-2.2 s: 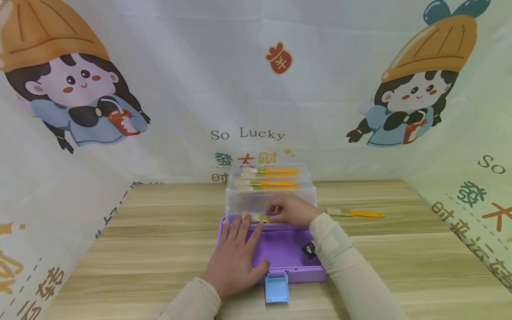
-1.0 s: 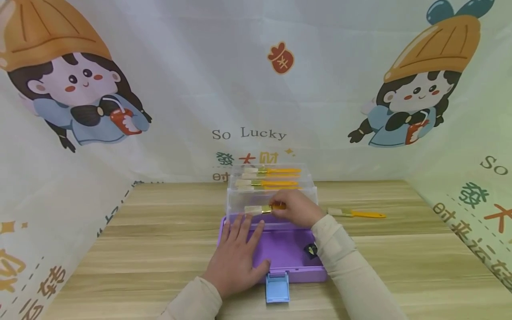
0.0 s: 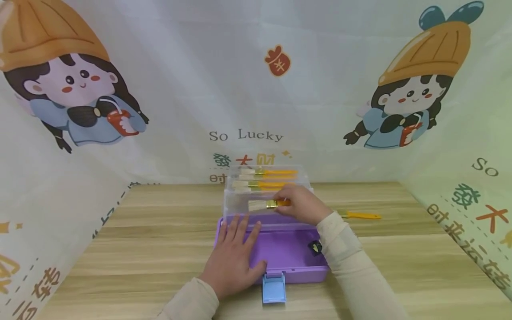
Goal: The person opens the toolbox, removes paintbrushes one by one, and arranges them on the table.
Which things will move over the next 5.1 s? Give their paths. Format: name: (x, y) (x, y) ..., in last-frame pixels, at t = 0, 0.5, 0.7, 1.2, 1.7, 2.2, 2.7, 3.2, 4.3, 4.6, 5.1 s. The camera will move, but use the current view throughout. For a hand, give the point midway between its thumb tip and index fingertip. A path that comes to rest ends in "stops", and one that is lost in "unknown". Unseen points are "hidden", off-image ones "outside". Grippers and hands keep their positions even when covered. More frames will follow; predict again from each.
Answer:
paintbrush with orange handle: (278, 204) (307, 198) (326, 199) (351, 212) (354, 221) (354, 221) (359, 224) stops
right hand: (267, 203) (293, 198) (313, 199) (332, 212) (335, 220) (334, 218) (297, 186) (259, 189) stops

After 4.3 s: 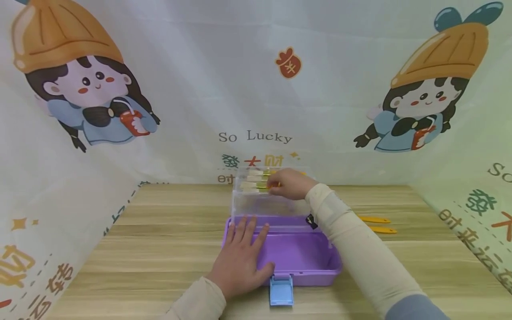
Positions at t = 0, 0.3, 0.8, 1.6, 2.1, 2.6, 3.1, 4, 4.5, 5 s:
paintbrush with orange handle: (272, 185) (272, 185) (272, 185) (272, 185) (270, 185) (271, 185) (272, 185) (278, 185) (280, 183) (285, 177)
right hand: (261, 189) (264, 189) (264, 190) (260, 188) (262, 188) (263, 190) (267, 191) (274, 188) (272, 185) (274, 178)

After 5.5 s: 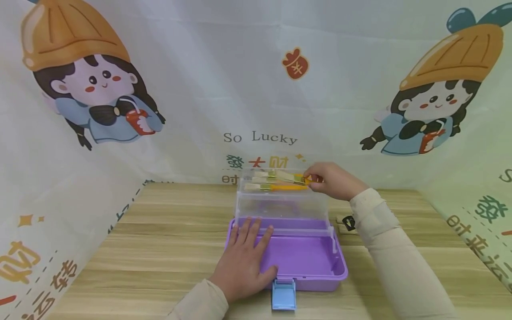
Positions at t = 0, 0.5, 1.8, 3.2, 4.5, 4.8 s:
paintbrush with orange handle: (306, 181) (335, 192) (372, 222) (374, 245) stops
right hand: (296, 181) (322, 191) (355, 218) (360, 240) (307, 189) (297, 187)

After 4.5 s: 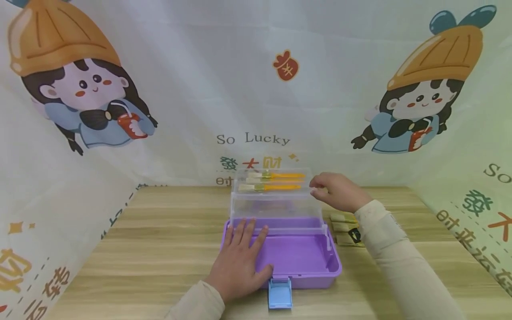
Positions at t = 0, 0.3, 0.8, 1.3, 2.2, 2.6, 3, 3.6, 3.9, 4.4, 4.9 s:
paintbrush with orange handle: (270, 187) (270, 187) (270, 187) (270, 187) (269, 187) (269, 188) (269, 188) (271, 191) (271, 191) (277, 172) (292, 178)
right hand: (300, 189) (290, 186) (273, 186) (270, 184) (260, 183) (258, 187) (258, 189) (260, 190) (260, 190) (264, 174) (279, 180)

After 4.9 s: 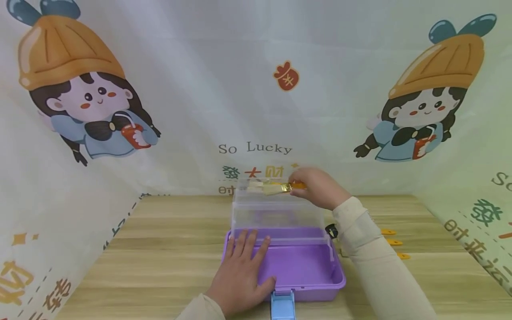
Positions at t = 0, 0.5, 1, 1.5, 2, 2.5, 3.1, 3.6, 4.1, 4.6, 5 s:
paintbrush with orange handle: (294, 187) (339, 205) (375, 238) (377, 261) (377, 264) (380, 267) stops
right hand: (281, 188) (323, 205) (355, 238) (358, 259) (357, 260) (348, 238) (301, 196) (273, 186) (265, 189) stops

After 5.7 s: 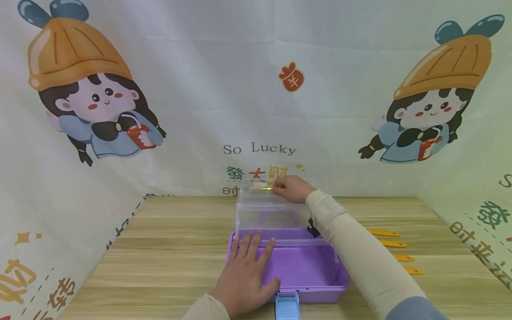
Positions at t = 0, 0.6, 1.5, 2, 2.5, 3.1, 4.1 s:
paintbrush with orange handle: (278, 188) (279, 185) (318, 191) (371, 235) (389, 275) (390, 282) (399, 287)
right hand: (265, 190) (268, 187) (304, 191) (350, 231) (367, 267) (365, 273) (273, 182)

